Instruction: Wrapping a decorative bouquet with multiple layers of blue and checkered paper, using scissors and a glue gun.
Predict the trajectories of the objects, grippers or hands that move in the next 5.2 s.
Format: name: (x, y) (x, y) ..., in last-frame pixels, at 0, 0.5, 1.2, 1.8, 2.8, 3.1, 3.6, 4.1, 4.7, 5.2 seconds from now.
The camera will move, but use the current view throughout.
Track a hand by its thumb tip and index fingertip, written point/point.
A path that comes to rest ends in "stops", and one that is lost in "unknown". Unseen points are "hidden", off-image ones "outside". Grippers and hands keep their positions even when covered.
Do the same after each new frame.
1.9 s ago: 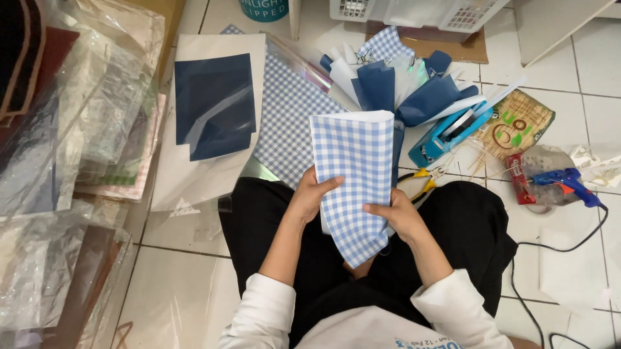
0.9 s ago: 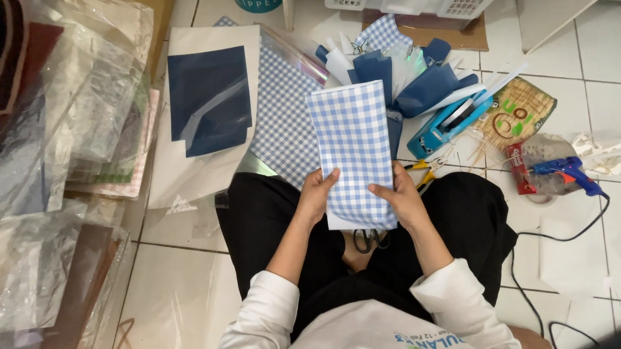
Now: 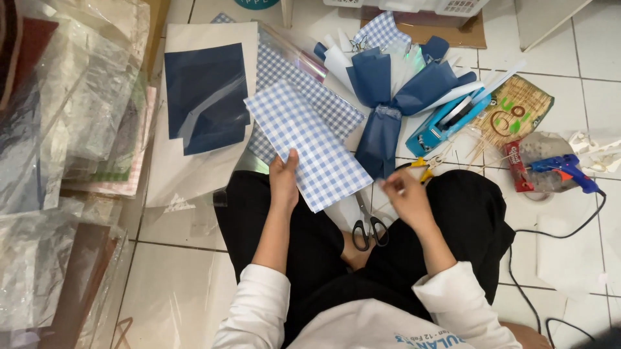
blue checkered paper sheet: (308, 145) (307, 146) (303, 138) (305, 140) (330, 157) (337, 167) (340, 167) (349, 170) (369, 182) (358, 141)
black-handled scissors: (367, 222) (361, 206) (335, 151) (344, 147) (404, 187) (427, 194) (426, 189) (427, 186) (480, 152) (463, 131)
left hand: (293, 151)/(297, 144) (292, 144)/(289, 140) (287, 146)/(293, 146) (286, 147)/(288, 141) (311, 164)/(319, 162) (320, 171)/(329, 173) (323, 172)/(330, 169) (331, 177)/(338, 176) (349, 192)/(354, 196) (338, 145)/(338, 143)
right hand: (382, 185)/(388, 184) (363, 236)/(375, 207) (386, 200)/(345, 208) (382, 184)/(337, 198) (400, 197)/(374, 182) (407, 196)/(380, 176) (407, 185)/(379, 172) (410, 186)/(389, 172) (451, 159)/(433, 145) (439, 158)/(420, 162)

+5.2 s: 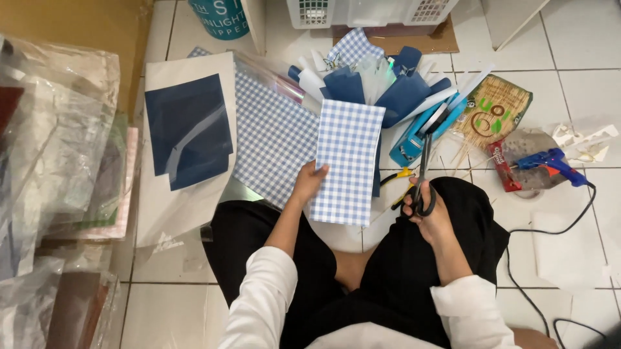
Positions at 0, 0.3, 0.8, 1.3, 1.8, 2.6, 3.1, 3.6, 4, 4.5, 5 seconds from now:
blue checkered paper sheet: (347, 162) (351, 166) (332, 194) (336, 215) (333, 227) (348, 250) (349, 254) (314, 236) (324, 197) (359, 230) (359, 230)
white-backed checkered paper piece: hidden hidden hidden hidden hidden hidden hidden hidden (285, 161) (270, 184) (289, 166)
checkered paper strip: hidden hidden hidden hidden hidden hidden (401, 185) (361, 140) (361, 140) (361, 140) (357, 147)
black-handled scissors: (423, 179) (422, 177) (439, 206) (436, 205) (446, 218) (437, 225) (428, 221) (392, 216) (364, 224) hidden hidden
left hand: (328, 169)/(328, 166) (337, 167)/(336, 167) (310, 185)/(312, 185) (312, 210)/(315, 212) (309, 222)/(312, 225) (326, 239)/(327, 241) (329, 241)/(329, 247) (294, 223)/(298, 227) (303, 191)/(300, 190) (268, 179)/(247, 159) (344, 154)/(342, 149)
right hand: (427, 176)/(411, 179) (428, 174)/(411, 178) (448, 230)/(431, 200) (445, 233)/(428, 195) (451, 246)/(443, 228) (440, 252)/(421, 221) (429, 246)/(438, 238) (385, 225)/(381, 220) (363, 179)/(358, 191) (427, 189)/(426, 186) (565, 183)/(574, 190)

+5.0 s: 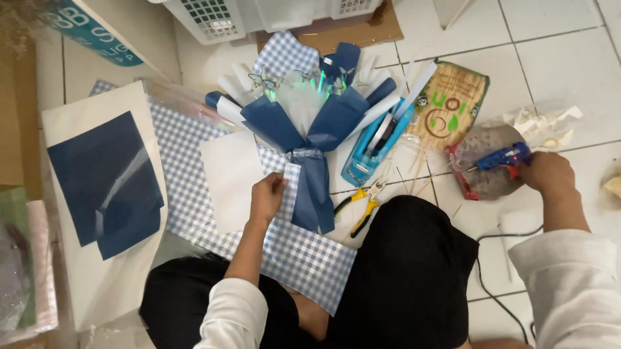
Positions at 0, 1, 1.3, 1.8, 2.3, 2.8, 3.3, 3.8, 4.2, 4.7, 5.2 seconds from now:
checkered paper strip: (289, 184) (252, 207) (252, 207) (252, 207) (252, 207) (252, 207) (252, 207) (252, 207) (252, 207) hidden hidden
blue glue gun: (505, 158) (523, 191) (466, 249) (435, 264) (414, 313) (382, 315) (377, 322) (389, 336) (386, 347) outside (382, 285)
blue and white butterfly bouquet: (306, 121) (284, 121) (259, 152) (223, 187) (245, 196) (264, 208) (262, 208) (303, 209) (308, 193) (273, 200) (272, 176)
left hand: (285, 183)/(282, 175) (312, 187)/(300, 163) (322, 209)/(296, 190) (302, 240)/(271, 216) (308, 268)/(283, 244) (314, 289)/(301, 271) (311, 297)/(292, 260) (297, 295)/(290, 271) (297, 286)/(289, 244) (273, 291)/(315, 277) (275, 266)/(314, 236)
right hand: (521, 166)/(530, 171) (506, 208)/(507, 205) (440, 261)/(437, 246) (385, 268)/(411, 252) (397, 327)/(399, 322) (371, 329)/(390, 318) (366, 334)/(388, 327) (375, 347)/(387, 336) outside/(389, 341) outside (377, 292)/(394, 293)

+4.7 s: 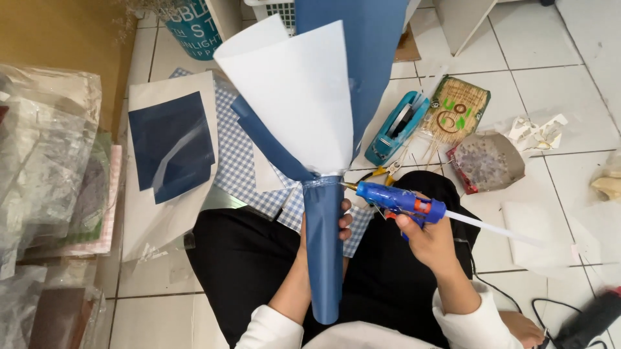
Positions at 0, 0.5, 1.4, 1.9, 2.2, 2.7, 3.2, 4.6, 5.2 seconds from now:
blue checkered paper sheet: (295, 215) (295, 215) (321, 223) (338, 185) (343, 167) (373, 182) (348, 191) (338, 196) (331, 197)
blue glue gun: (400, 203) (396, 190) (492, 162) stops
blue and white butterfly bouquet: (320, 126) (315, 124) (226, 119) (229, 118) (227, 119) (228, 125) (222, 127) (251, 120) (224, 116)
left hand: (307, 200)/(341, 197) (305, 199)/(339, 181) (261, 161)/(235, 161) (264, 160)/(236, 151) (260, 165)/(234, 158) (262, 164)/(243, 161) (253, 173)/(229, 170) (299, 179)/(263, 164) (271, 167)/(250, 163)
right hand: (392, 212)/(400, 223) (391, 202)/(403, 206) (315, 201)/(318, 185) (346, 172)/(351, 169) (369, 161)/(363, 151) (399, 154)/(398, 154) (384, 174)/(382, 179) (358, 152)/(353, 150) (365, 209)/(355, 197)

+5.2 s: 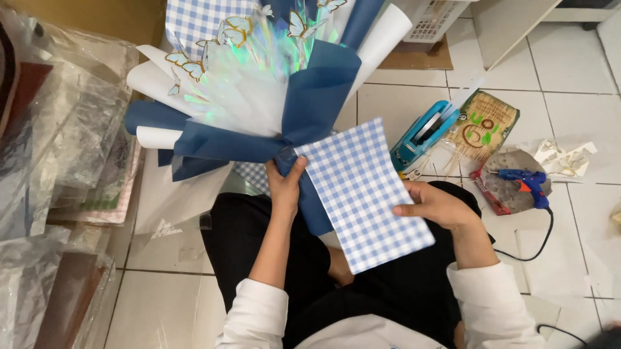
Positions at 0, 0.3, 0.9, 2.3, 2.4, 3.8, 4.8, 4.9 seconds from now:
blue checkered paper sheet: (364, 196) (358, 198) (371, 250) (364, 240) (364, 240) (367, 237) (366, 231) (361, 234)
blue and white butterfly bouquet: (262, 102) (287, 109) (309, 137) (322, 128) (317, 128) (312, 122) (314, 125) (315, 128)
left hand: (302, 159)/(280, 152) (314, 177)/(301, 170) (322, 195)/(319, 180) (322, 200)/(326, 176) (324, 199)/(325, 180) (338, 194)/(326, 182) (345, 193)/(331, 184) (345, 198)/(325, 182)
right hand: (394, 213)/(383, 199) (375, 162)/(374, 158) (385, 206)/(385, 204) (370, 188)/(365, 181) (371, 185)/(366, 177) (365, 179)/(365, 184) (359, 186)/(365, 185) (361, 187)/(364, 179)

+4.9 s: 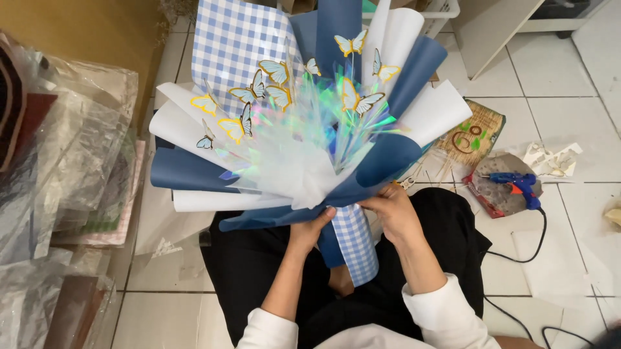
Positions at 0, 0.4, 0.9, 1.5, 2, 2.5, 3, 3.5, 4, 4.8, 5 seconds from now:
blue and white butterfly bouquet: (306, 143) (306, 137) (307, 138) (301, 133) (308, 130) (309, 129) (302, 128) (300, 130) (301, 131) (297, 127) (287, 130)
left hand: (339, 210)/(319, 195) (329, 193)/(320, 202) (328, 193)/(313, 206) (327, 186)/(313, 181) (334, 184)/(314, 174) (325, 181)/(313, 190) (320, 180)/(307, 185) (313, 180)/(303, 182) (324, 190)/(312, 198) (311, 192)/(304, 184) (293, 192)/(295, 177)
right hand: (353, 198)/(355, 190) (354, 187)/(355, 182) (350, 184)/(353, 183) (345, 181)/(347, 181) (349, 178)/(350, 181) (348, 177)/(349, 176) (339, 183)/(343, 178) (350, 175)/(348, 173) (339, 179)/(342, 184) (336, 188)/(336, 191) (338, 184)/(341, 182)

